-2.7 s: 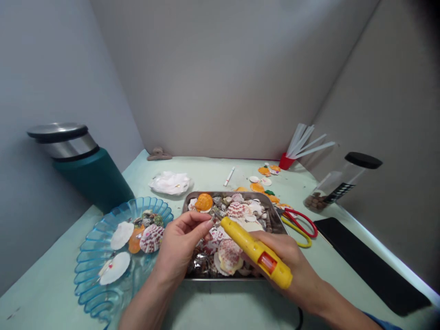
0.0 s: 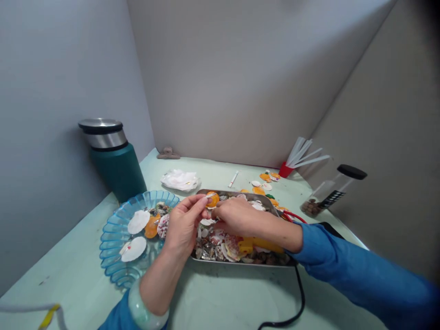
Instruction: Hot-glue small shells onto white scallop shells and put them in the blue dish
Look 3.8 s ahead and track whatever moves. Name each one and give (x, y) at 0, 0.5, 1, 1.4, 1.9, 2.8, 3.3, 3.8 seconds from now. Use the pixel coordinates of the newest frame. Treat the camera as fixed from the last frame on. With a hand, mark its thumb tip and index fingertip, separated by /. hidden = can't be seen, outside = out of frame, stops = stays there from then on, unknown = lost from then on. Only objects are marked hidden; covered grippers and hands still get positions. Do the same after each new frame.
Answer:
tiny pale shell: (209, 197) (206, 196) (195, 189) (194, 189) (196, 190) (209, 195) (218, 201) (223, 207)
left hand: (209, 199)/(206, 197) (206, 198)/(204, 196) (196, 194)/(193, 191) (194, 193)/(191, 192) (196, 194)/(193, 193) (208, 199)/(205, 198) (216, 205)/(213, 204) (218, 217)/(228, 210)
right hand: (219, 221)/(219, 220) (225, 213)/(225, 217) (226, 206)/(219, 209) (205, 227)/(203, 225) (222, 203)/(222, 208) (223, 208)/(221, 207) (236, 211)/(233, 207) (228, 212)/(229, 205)

